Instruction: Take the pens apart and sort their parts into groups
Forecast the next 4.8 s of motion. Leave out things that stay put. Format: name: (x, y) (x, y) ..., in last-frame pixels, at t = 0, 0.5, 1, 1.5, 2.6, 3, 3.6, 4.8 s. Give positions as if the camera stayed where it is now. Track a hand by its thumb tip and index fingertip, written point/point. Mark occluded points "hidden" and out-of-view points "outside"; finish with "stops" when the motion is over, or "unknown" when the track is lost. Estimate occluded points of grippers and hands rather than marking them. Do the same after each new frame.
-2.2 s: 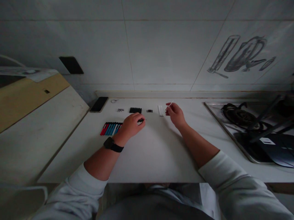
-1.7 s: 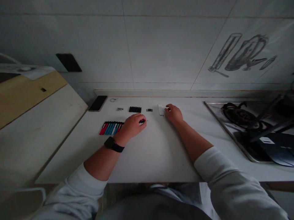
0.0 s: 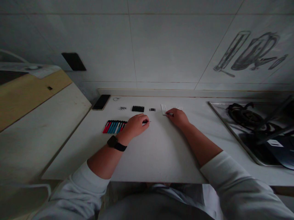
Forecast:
black pen grip section: (145, 122) (146, 121) (147, 121) (143, 117) (139, 115) (140, 116) stops
left hand: (148, 122)/(148, 123) (149, 122)/(150, 122) (150, 121)/(151, 121) (146, 117)/(146, 117) (143, 115)/(144, 114) (144, 116)/(144, 115) (144, 116)/(145, 116) (146, 118)/(146, 117)
right hand: (168, 115)/(166, 114) (162, 117)/(160, 116) (153, 119)/(153, 120) (152, 121)/(150, 120) (158, 113)/(157, 114) (159, 111)/(157, 110) stops

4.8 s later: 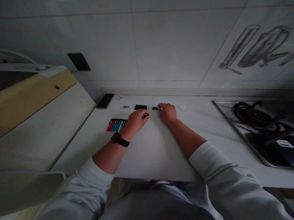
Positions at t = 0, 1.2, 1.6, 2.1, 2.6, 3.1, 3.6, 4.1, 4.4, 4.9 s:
black pen grip section: (145, 116) (157, 118) (156, 116) (156, 117) (156, 117) (157, 117) (156, 119) (157, 118) stops
silver pen tip cone: hidden hidden hidden (152, 117) (151, 116) (127, 106) hidden hidden hidden hidden
left hand: (149, 117)/(149, 115) (152, 117)/(151, 121) (152, 116)/(149, 121) (151, 116)/(149, 121) (152, 116)/(148, 122) (127, 105)/(127, 108) (123, 109)/(125, 110) (127, 109)/(129, 108) (152, 122)/(159, 113) (157, 120)/(160, 114)
right hand: (160, 109)/(158, 107) (160, 115)/(162, 122) (159, 116)/(160, 116) (158, 117)/(158, 119) (159, 118)/(158, 116) (159, 118)/(158, 117) (158, 120)/(157, 119) (158, 120)/(156, 117) (159, 117)/(159, 114) (159, 117)/(160, 111)

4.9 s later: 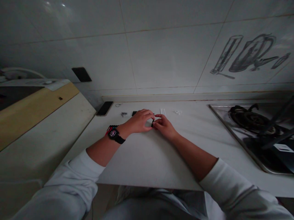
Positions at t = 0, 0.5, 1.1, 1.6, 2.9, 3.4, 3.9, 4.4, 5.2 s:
black pen grip section: (153, 123) (146, 114) stops
left hand: (152, 126)/(155, 120) (145, 117)/(146, 112) (143, 117)/(145, 113) (143, 112)/(145, 109) (153, 130)/(149, 135) stops
right hand: (153, 123)/(155, 117) (154, 124)/(154, 119) (153, 126)/(152, 120) (153, 126)/(152, 120) (154, 131)/(153, 134) (154, 130)/(152, 133) (153, 130)/(154, 134) stops

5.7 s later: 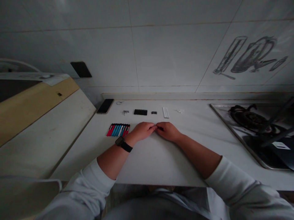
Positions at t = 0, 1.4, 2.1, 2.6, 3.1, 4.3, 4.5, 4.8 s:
red pen barrel: (126, 130) (127, 133) (147, 130) (151, 126) (151, 121) (146, 114) (147, 115) (149, 118)
left hand: (156, 128)/(152, 132) (129, 129)/(126, 131) (147, 131)/(145, 131) (151, 127)/(153, 126) (153, 122)/(152, 121) (146, 113)/(147, 111) (149, 115)/(150, 113) (151, 117)/(152, 115)
right hand: (157, 129)/(158, 132) (156, 130)/(154, 132) (156, 131)/(153, 130) (158, 127)/(156, 127) (157, 126)/(155, 125) (181, 106)/(178, 106) (188, 108)/(187, 107) (183, 113)/(181, 111)

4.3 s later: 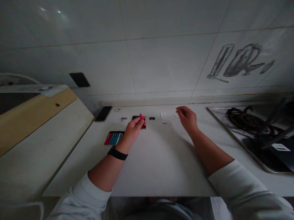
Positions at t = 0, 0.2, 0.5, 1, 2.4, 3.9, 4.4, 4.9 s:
red pen barrel: (143, 120) (145, 122) (146, 124) (148, 127) (152, 130) (164, 121) (170, 131) (168, 134)
small white pen plunger: hidden hidden (179, 116) (174, 119) (158, 125) hidden hidden hidden
left hand: (144, 120)/(145, 117) (146, 121)/(147, 119) (148, 123)/(149, 121) (151, 129)/(153, 129) (155, 135)/(156, 135) (153, 131)/(154, 132) (151, 132)/(152, 132) (120, 120)/(122, 116)
right hand: (178, 111)/(176, 111) (186, 112)/(184, 111) (181, 118)/(179, 116) (175, 118)/(174, 117) (156, 127)/(159, 126) (163, 123)/(162, 121) (170, 133)/(168, 134) (168, 127)/(166, 128)

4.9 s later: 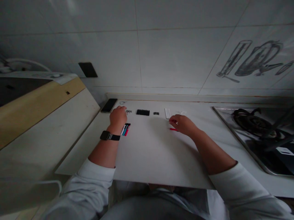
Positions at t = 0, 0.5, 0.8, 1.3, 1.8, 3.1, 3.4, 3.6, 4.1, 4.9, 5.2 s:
black pen grip section: (149, 113) (149, 113) (149, 113) (149, 113) (153, 108) (159, 122) stops
silver pen tip cone: hidden hidden (130, 114) (136, 113) (141, 109) (154, 122) stops
left hand: (126, 113)/(127, 109) (127, 115)/(128, 114) (130, 117)/(131, 117) (137, 114)/(137, 113) (142, 111)/(141, 111) (154, 120)/(153, 125) (154, 122)/(154, 122) stops
right hand: (172, 123)/(170, 124) (163, 118)/(161, 117) (155, 116)/(151, 113) (152, 114)/(150, 114) (153, 109)/(151, 108) (160, 123)/(158, 122) stops

